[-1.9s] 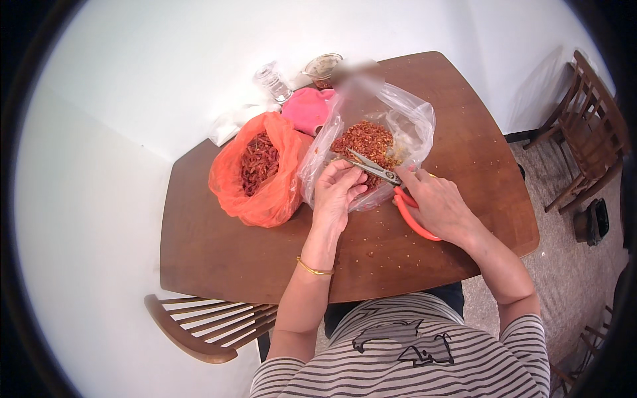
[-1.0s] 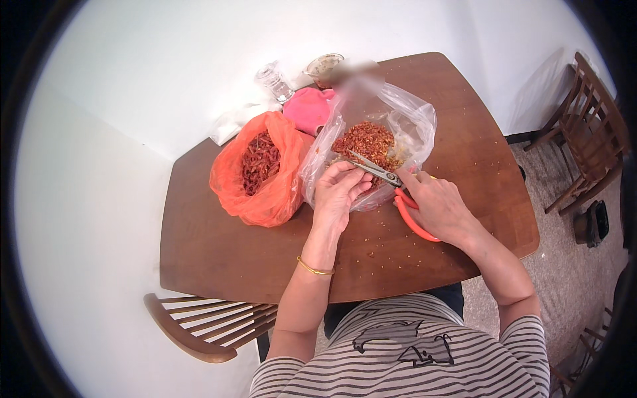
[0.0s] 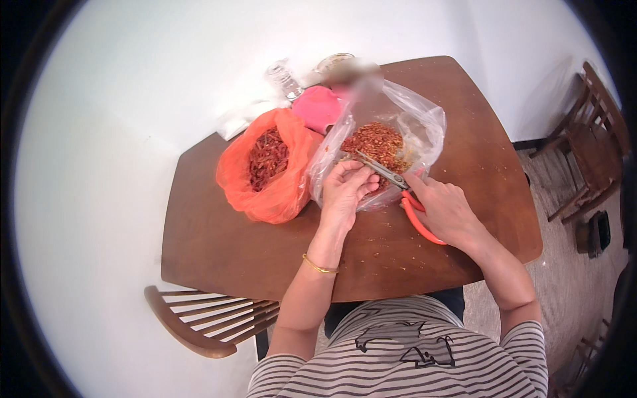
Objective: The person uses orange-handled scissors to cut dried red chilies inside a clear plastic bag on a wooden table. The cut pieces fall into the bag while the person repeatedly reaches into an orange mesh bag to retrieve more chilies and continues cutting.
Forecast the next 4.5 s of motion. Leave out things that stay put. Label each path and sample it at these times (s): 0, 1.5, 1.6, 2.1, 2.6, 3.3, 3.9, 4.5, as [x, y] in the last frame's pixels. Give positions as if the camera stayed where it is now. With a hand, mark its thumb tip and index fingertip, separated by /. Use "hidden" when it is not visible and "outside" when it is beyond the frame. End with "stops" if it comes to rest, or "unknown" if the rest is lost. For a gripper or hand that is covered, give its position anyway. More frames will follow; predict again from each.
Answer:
bunch of dried red chilies: hidden [256, 149] [271, 142] [366, 163] [371, 167] stops
left hand: [367, 166]/[363, 164] [258, 137]/[259, 138] [268, 131]/[272, 128] [363, 159]/[366, 153] [372, 167]/[372, 162] [373, 168]/[373, 167] stops
right hand: [409, 200]/[413, 179] [413, 193]/[415, 177] [411, 192]/[412, 169] [413, 195]/[410, 163] [410, 197]/[408, 171] stops

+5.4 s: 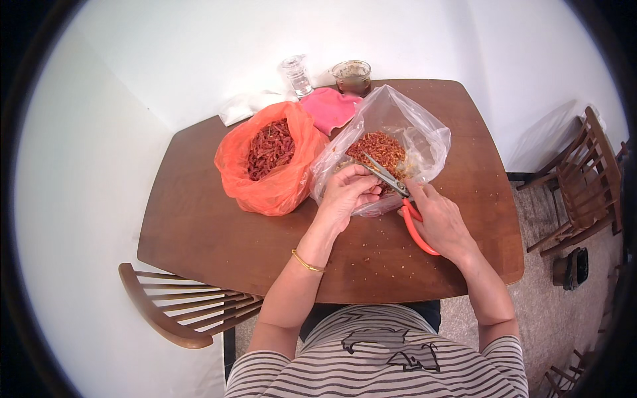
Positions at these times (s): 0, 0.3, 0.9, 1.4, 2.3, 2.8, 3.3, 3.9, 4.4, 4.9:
orange-handled scissors: [404, 193] [404, 194] [403, 193] [384, 194] [402, 191] stops
bunch of dried red chilies: [373, 179] [372, 178] [371, 177] [353, 178] [363, 177] [369, 179] stops
left hand: [374, 177]/[375, 175] [374, 179]/[373, 176] [372, 176]/[372, 173] [353, 177]/[351, 171] [362, 174]/[362, 169] [370, 177]/[371, 173] [369, 179]/[369, 174] [371, 177]/[371, 172] stops
right hand: [407, 208]/[411, 181] [408, 209]/[409, 187] [406, 208]/[410, 182] [388, 211]/[398, 195] [403, 209]/[408, 180] [404, 211]/[408, 181] [405, 209]/[410, 186] [404, 208]/[410, 181] stops

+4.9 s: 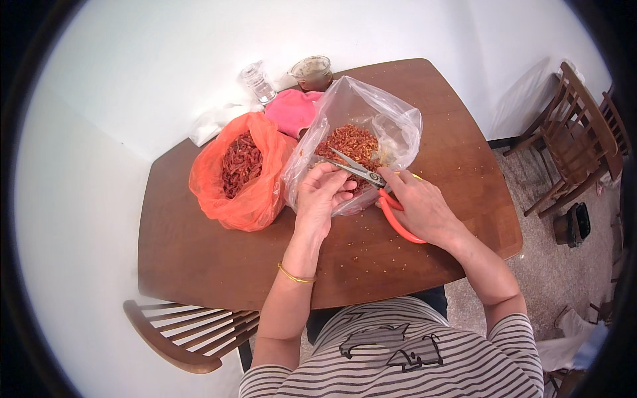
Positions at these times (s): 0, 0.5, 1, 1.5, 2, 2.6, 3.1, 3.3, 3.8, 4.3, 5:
orange-handled scissors: [381, 184] [383, 184] [381, 185] [381, 184] [388, 180] [392, 175] [391, 175] [389, 174] [391, 176] [388, 176] [386, 179]
bunch of dried red chilies: [348, 176] [346, 174] [346, 174] [344, 175] [333, 168] hidden hidden hidden hidden hidden hidden

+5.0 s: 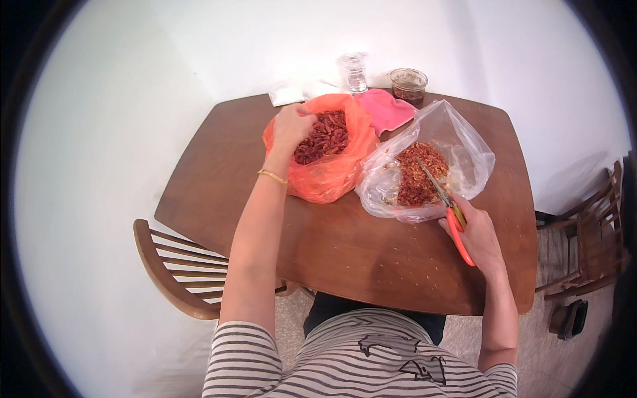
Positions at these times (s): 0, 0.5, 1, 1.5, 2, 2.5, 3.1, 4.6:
bunch of dried red chilies: [311, 121] [423, 173] [423, 187] stops
left hand: [317, 118]/[314, 118] [421, 171]/[424, 164] [421, 179]/[422, 175] [421, 183]/[422, 180] stops

